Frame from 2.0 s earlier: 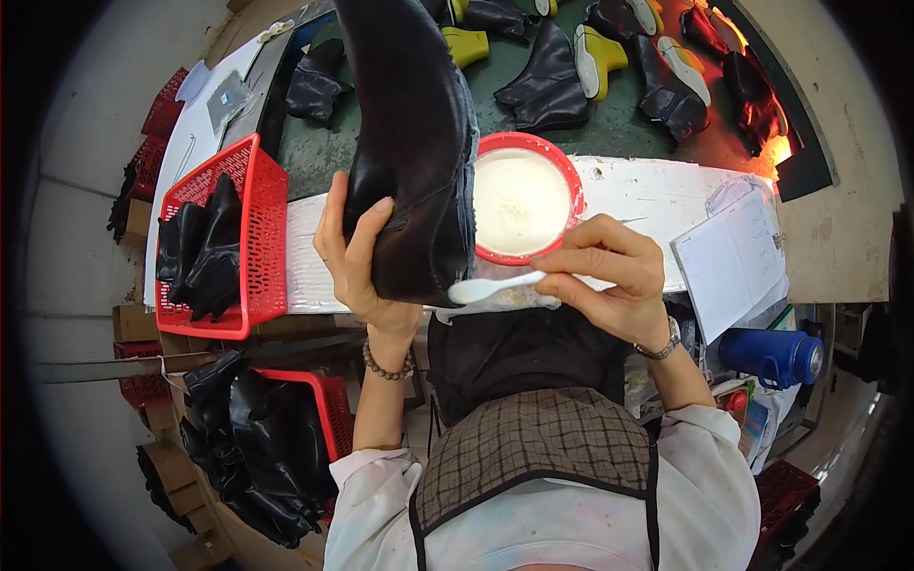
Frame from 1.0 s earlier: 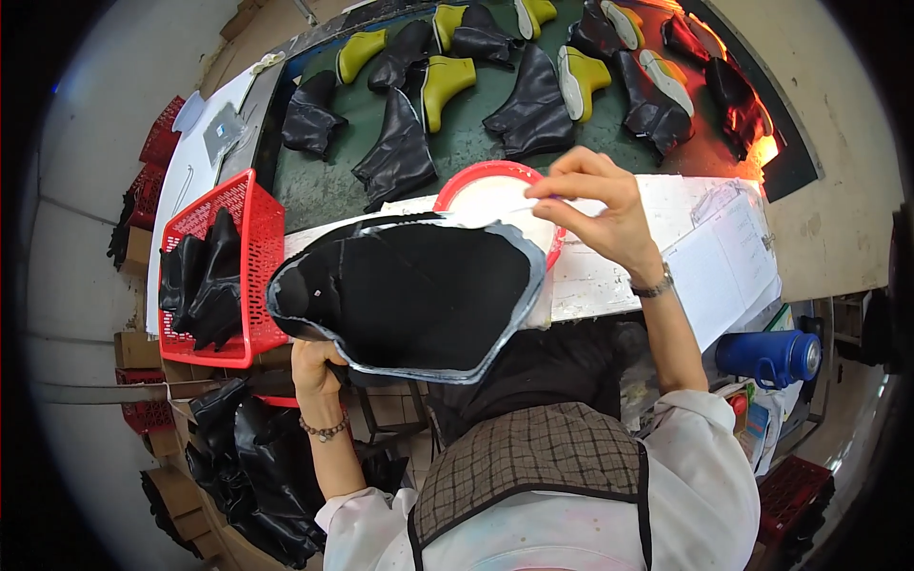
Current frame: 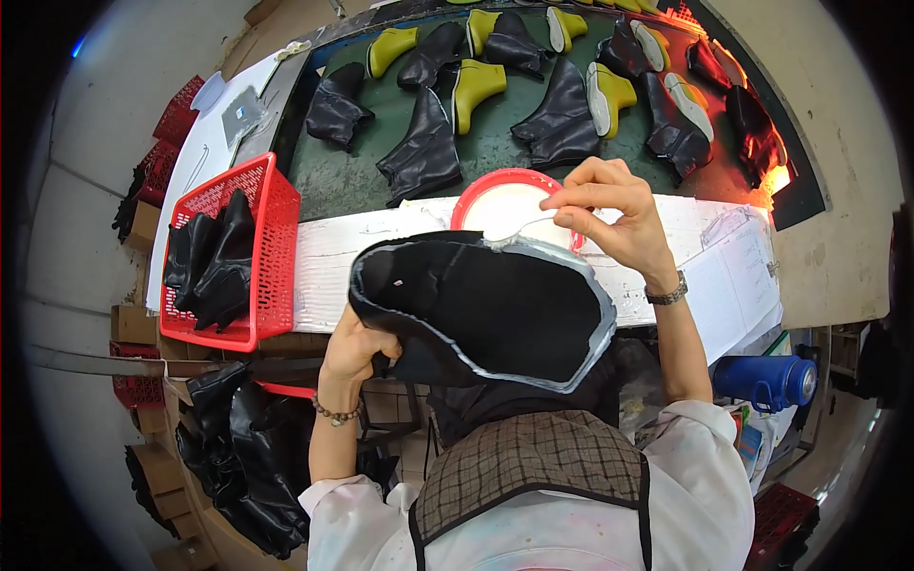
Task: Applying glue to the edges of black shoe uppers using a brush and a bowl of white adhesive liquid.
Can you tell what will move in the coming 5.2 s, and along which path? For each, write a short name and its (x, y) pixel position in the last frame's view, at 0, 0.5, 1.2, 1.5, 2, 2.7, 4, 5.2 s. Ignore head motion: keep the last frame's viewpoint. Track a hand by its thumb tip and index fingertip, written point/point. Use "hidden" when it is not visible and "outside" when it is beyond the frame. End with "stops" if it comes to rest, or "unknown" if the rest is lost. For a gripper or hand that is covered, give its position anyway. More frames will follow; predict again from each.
white glue toothbrush: (537, 221) (469, 234) (581, 247) (576, 245) (576, 258) (609, 258) (577, 182) (559, 241)
black leather shoe upper: (483, 311) (516, 342) (328, 174) (339, 126) (335, 99) (334, 136) (376, 150) (376, 150)
black leather shoe upper: (226, 263) (226, 263) (226, 263) (226, 263) (226, 263) (226, 263) (478, 322) (463, 337)
left hand: (392, 344)/(397, 292) (432, 360)/(448, 321) (342, 216)/(343, 209) (342, 163)/(348, 162) (336, 161)/(334, 145) (325, 196)/(319, 171) (479, 328)/(477, 308) (463, 292)/(459, 276)
right hand: (559, 222)/(554, 205) (504, 225)/(496, 207) (602, 236)/(604, 251) (598, 233)/(601, 251) (593, 239)/(594, 255) (627, 237)/(617, 254) (551, 249)/(537, 202) (585, 247)/(587, 231)

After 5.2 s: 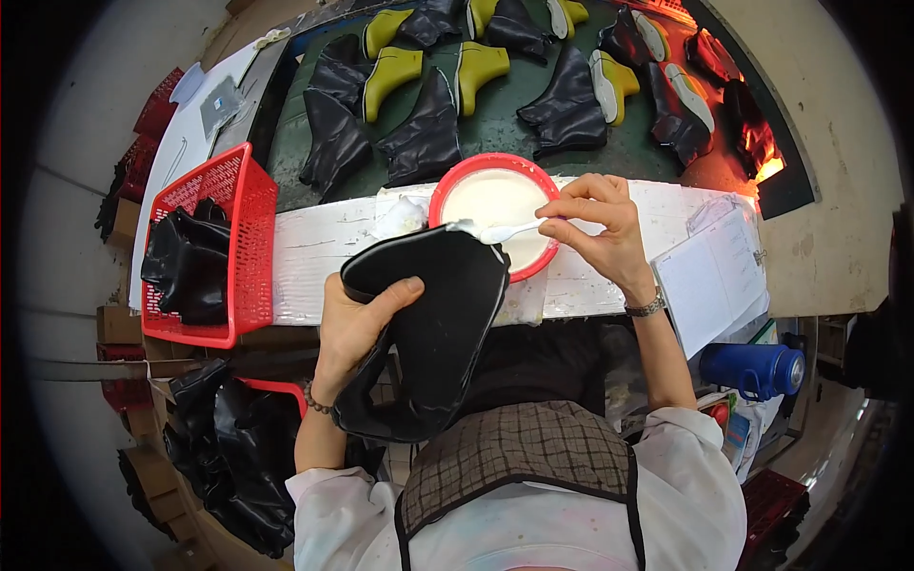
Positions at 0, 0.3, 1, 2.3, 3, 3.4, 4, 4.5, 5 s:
white glue toothbrush: (517, 228) (528, 244) (574, 224) (549, 233) (544, 174) (510, 260) (542, 224) (517, 230) (526, 237)
black leather shoe upper: (426, 325) (418, 298) (368, 217) (381, 193) (449, 219) (423, 188) (389, 234) (415, 299) (411, 300)
left hand: (418, 281)/(415, 265) (385, 247)/(381, 236) (311, 213)/(311, 202) (385, 274)/(337, 232) (422, 299)/(397, 257) (407, 270)/(366, 220) (345, 292)/(335, 255) (347, 331)/(348, 300) (338, 334)/(345, 292)
right hand: (545, 234)/(545, 217) (543, 251)/(545, 232) (572, 224)/(582, 198) (574, 235)/(569, 220) (563, 188)/(565, 175) (533, 264)/(536, 243) (556, 223)/(563, 216) (537, 233)/(538, 215) (544, 242)/(544, 225)

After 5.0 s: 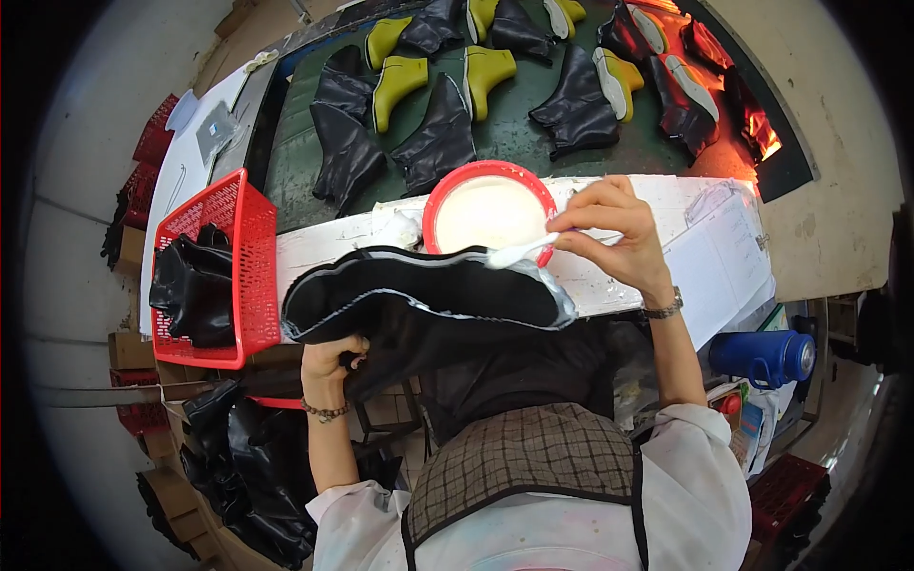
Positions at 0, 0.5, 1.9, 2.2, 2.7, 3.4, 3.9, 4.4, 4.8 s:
white glue toothbrush: (540, 241) (531, 235) (441, 258) (493, 144) (567, 227) (581, 253) (593, 234) (573, 220) (603, 183)
black leather shoe upper: (426, 311) (424, 312) (516, 342) (446, 288) (309, 174) (301, 119) (301, 105) (295, 111) (295, 111)
black leather shoe upper: (193, 291) (193, 291) (193, 291) (193, 291) (193, 291) (193, 291) (193, 291) (191, 298) (234, 252)
left hand: (354, 350)/(358, 307) (354, 354)/(359, 313) (432, 376)/(454, 339) (387, 350)/(401, 320) (304, 211)/(301, 215) (297, 136)/(285, 137) (272, 124)/(249, 109) (206, 311)/(192, 290) (214, 251)/(230, 236)
right hand: (558, 245)/(557, 228) (548, 239)/(547, 223) (478, 244)/(470, 223) (526, 149)/(522, 142) (585, 212)/(583, 230) (599, 225)/(593, 247) (605, 216)/(600, 234) (593, 206)/(588, 224) (608, 189)/(588, 211)

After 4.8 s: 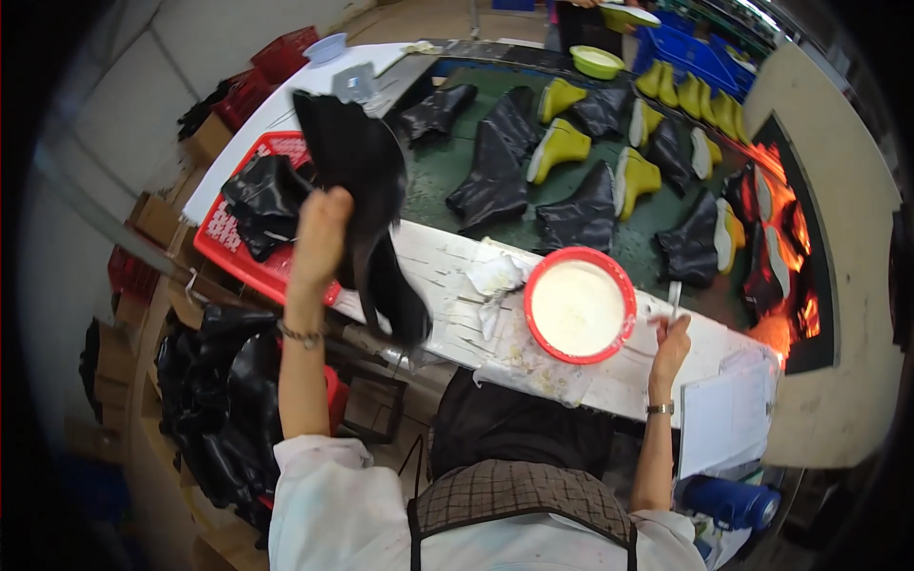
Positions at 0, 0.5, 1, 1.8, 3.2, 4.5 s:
white glue toothbrush: (673, 307) (624, 274) (631, 290) (611, 328) (611, 286) (586, 334)
black leather shoe upper: (364, 207) (547, 377) (495, 352) (504, 362) (534, 332) (513, 243)
left hand: (342, 195)/(358, 190) (483, 361)/(532, 342) (489, 348)/(494, 337) (491, 335)/(504, 335) (521, 317)/(518, 277) (495, 246)/(457, 191)
right hand: (675, 313)/(650, 324) (579, 309)/(589, 315) (632, 313)/(641, 305) (621, 337)/(630, 323) (625, 304)/(631, 292) (601, 344)/(609, 327)

